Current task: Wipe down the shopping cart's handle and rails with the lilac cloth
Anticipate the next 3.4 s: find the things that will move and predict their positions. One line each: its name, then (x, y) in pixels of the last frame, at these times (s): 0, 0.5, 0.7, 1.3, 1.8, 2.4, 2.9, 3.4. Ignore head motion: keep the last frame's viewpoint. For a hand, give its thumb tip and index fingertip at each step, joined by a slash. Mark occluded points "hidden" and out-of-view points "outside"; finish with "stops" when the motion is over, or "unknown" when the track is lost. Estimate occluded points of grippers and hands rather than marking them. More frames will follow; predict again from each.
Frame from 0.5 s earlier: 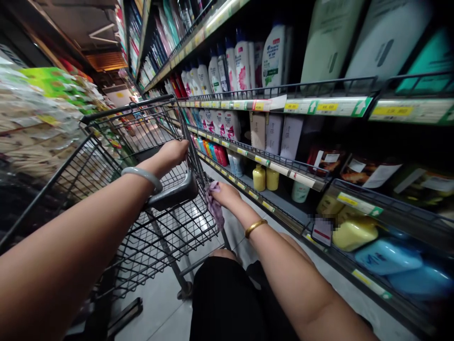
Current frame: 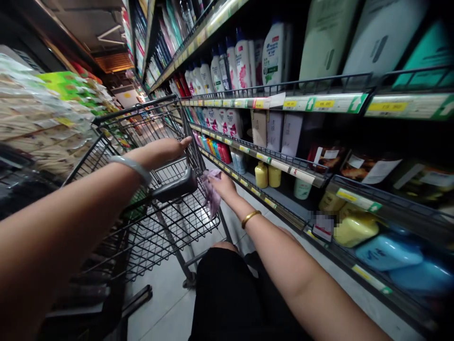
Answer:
lilac cloth: (210, 193) (205, 188) (205, 181) (216, 178) (225, 176) (228, 179) (226, 190) (227, 194)
black wire shopping cart: (151, 178) (155, 174) (151, 176) (127, 189) (118, 191) (118, 191) (128, 187) (133, 188)

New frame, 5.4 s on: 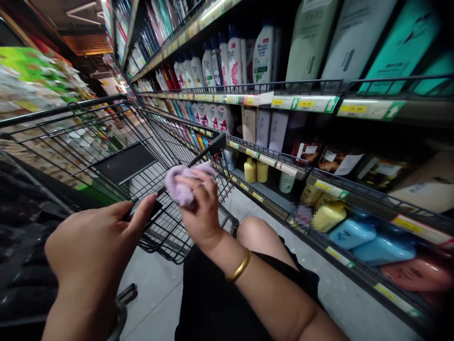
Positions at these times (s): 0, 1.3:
lilac cloth: (186, 183) (221, 181)
left hand: (151, 204)/(138, 237) (194, 171)/(184, 185)
right hand: (185, 192)/(181, 175) (217, 175)/(223, 167)

